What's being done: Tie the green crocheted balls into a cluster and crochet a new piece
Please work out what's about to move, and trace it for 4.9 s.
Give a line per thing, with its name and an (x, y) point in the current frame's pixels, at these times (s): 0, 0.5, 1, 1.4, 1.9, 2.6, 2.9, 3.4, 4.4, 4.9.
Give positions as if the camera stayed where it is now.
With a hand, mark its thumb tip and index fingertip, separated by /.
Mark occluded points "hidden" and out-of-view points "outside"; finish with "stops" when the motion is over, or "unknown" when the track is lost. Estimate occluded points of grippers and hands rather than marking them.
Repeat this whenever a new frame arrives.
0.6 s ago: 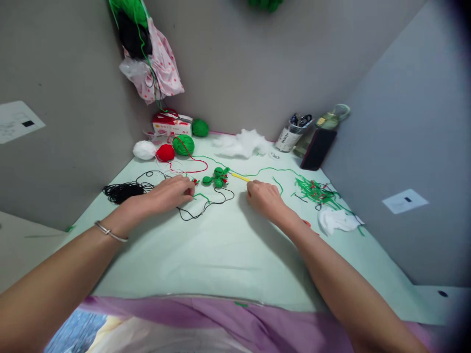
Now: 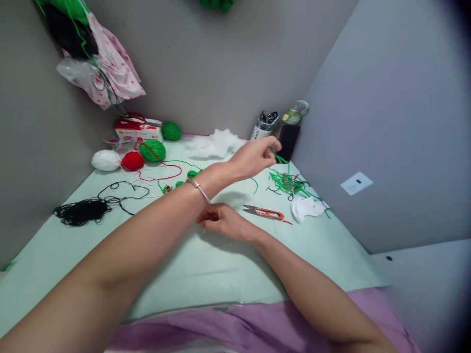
small red and green crocheted piece: (167, 189) (167, 189) (168, 181) (204, 208) (208, 208) (187, 195) (204, 202) hidden hidden hidden
thin metal needle: hidden hidden hidden hidden hidden hidden (223, 184) (209, 196) (212, 193) (212, 193)
left hand: (269, 162)/(278, 155) (169, 175)/(166, 176) (170, 177)/(166, 179) (209, 198)/(206, 200) (210, 197)/(207, 202) (189, 180)/(191, 196) (206, 193)/(213, 194) (203, 201)/(215, 185) stops
right hand: (204, 227)/(202, 226) (207, 204)/(211, 206) (211, 199)/(212, 203) (212, 204)/(210, 210) (215, 204)/(213, 209) (214, 201)/(215, 205) (224, 187)/(225, 188) (215, 199)/(207, 201) (217, 199)/(211, 203) (218, 200)/(211, 203)

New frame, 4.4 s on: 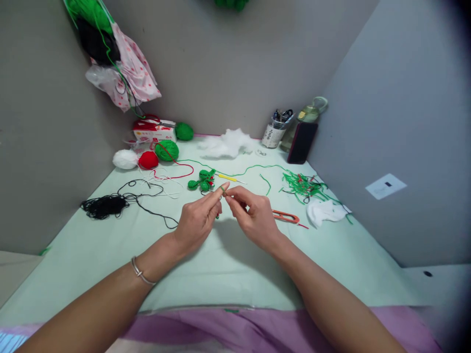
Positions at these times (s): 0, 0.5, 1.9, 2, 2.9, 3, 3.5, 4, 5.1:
small red and green crocheted piece: hidden hidden hidden hidden hidden hidden (214, 207) (214, 203) (224, 214)
left hand: (216, 203)/(231, 184) (216, 204)/(230, 184) (216, 205)/(225, 192) (216, 205)/(225, 192) (215, 205)/(225, 196) (215, 202)/(221, 198) (218, 197)/(217, 198) (215, 201)/(208, 202) (227, 213)/(229, 212)
right hand: (229, 199)/(223, 202) (230, 200)/(223, 202) (226, 200)/(222, 205) (227, 201)/(223, 206) (224, 201)/(224, 207) (224, 199)/(223, 204) (224, 203)/(221, 206) (227, 201)/(224, 203) (234, 189)/(236, 193)

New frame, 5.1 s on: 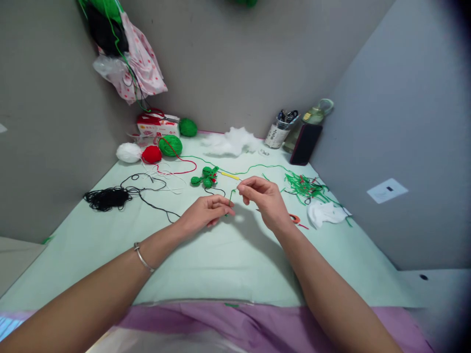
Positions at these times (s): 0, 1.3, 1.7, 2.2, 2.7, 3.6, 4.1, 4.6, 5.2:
green crocheted ball cluster: (206, 177) (215, 189) (227, 203) (234, 206) (229, 203) (239, 205) (236, 207) (236, 207) (234, 203)
small red and green crocheted piece: (227, 211) (236, 212) (237, 215) (237, 216) (238, 218) (246, 219) (244, 220) stops
left hand: (230, 210)/(232, 209) (212, 182)/(207, 191) (224, 204)/(220, 206) (229, 198)/(227, 204) (234, 204)/(232, 204) (235, 216)/(235, 206) (234, 205)/(231, 207) (234, 216)/(235, 209) (231, 197)/(237, 211)
right hand: (239, 187)/(240, 191) (239, 187)/(242, 189) (233, 197)/(228, 194) (234, 195)/(234, 194) (230, 196)/(231, 196) (241, 187)/(243, 186) (237, 190)/(239, 190) stops

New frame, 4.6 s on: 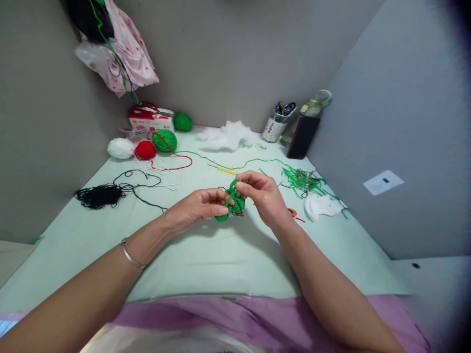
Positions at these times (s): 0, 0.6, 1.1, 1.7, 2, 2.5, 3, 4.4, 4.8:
green crocheted ball cluster: (232, 202) (229, 198) (223, 194) (223, 195) (223, 197) (222, 198) (222, 198) (222, 200) (223, 207)
small red and green crocheted piece: (239, 213) (237, 213) (232, 206) (231, 205) (232, 209) (231, 208) (231, 205) (218, 217) (210, 214)
thin metal needle: hidden hidden (240, 182) (230, 188) (229, 189) (229, 189) (226, 189) hidden hidden
left hand: (230, 211)/(231, 204) (226, 192)/(233, 205) (224, 192)/(230, 191) (224, 192)/(231, 194) (225, 193)/(232, 193) (225, 193)/(230, 195) (224, 192)/(225, 196) (226, 195)/(221, 200) (227, 199)/(222, 206)
right hand: (235, 185)/(236, 183) (234, 184)/(236, 183) (238, 178)/(238, 181) (231, 185)/(234, 187) (231, 187)/(234, 188) (231, 187)/(232, 190) (229, 189)/(230, 193) (236, 178)/(230, 180) (230, 190)/(232, 204)

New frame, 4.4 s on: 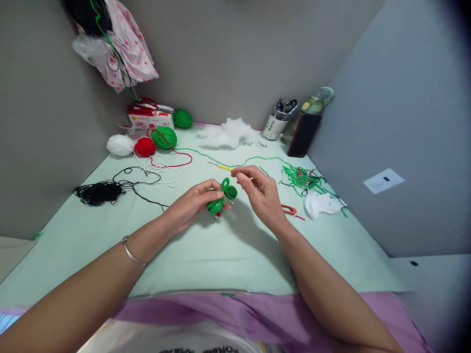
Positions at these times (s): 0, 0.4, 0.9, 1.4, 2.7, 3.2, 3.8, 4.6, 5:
green crocheted ball cluster: (222, 197) (223, 204) (223, 207) (228, 217) (223, 197) (221, 198) (215, 200) stops
small red and green crocheted piece: (218, 215) (210, 211) (213, 211) (219, 218) (220, 195) (219, 186) (216, 181) stops
thin metal needle: hidden hidden hidden (235, 182) (232, 182) (248, 165) (230, 185) (227, 184) (224, 186)
left hand: (226, 193)/(221, 197) (227, 196)/(223, 204) (228, 199)/(223, 205) (230, 209)/(225, 213) (221, 192)/(223, 183) (220, 185)/(216, 184) (217, 180)/(217, 183) (217, 180)/(215, 180) (219, 183)/(213, 182)
right hand: (237, 176)/(231, 177) (230, 187)/(233, 202) (224, 198)/(223, 200) (237, 180)/(238, 183) (236, 182)/(235, 184) (249, 172)/(250, 172) (235, 186)/(235, 186) (231, 186)/(233, 188) (226, 190)/(230, 191)

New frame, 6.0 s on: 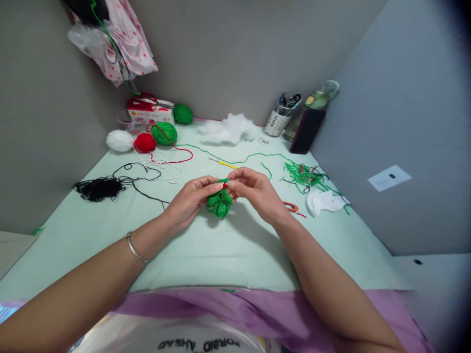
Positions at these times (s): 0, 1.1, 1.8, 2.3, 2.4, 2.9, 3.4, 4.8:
green crocheted ball cluster: (219, 202) (216, 218) (220, 211) (221, 200) stops
small red and green crocheted piece: (224, 184) (228, 200) hidden hidden hidden hidden hidden hidden
thin metal needle: hidden (233, 178) (249, 163) (241, 169) (241, 170) (229, 185) stops
left hand: (226, 186)/(224, 189) (231, 196)/(225, 203) (230, 197)/(228, 196) (226, 190)/(224, 189) (226, 189)/(224, 188) (222, 186)/(221, 184) (223, 187)/(222, 188) (224, 187)/(222, 188)
right hand: (228, 182)/(230, 182) (233, 176)/(236, 180) (250, 165)/(253, 172) (242, 173)/(242, 177) (241, 173)/(241, 177) (234, 184)/(230, 188) (232, 187)/(230, 192) (228, 185)/(232, 190)

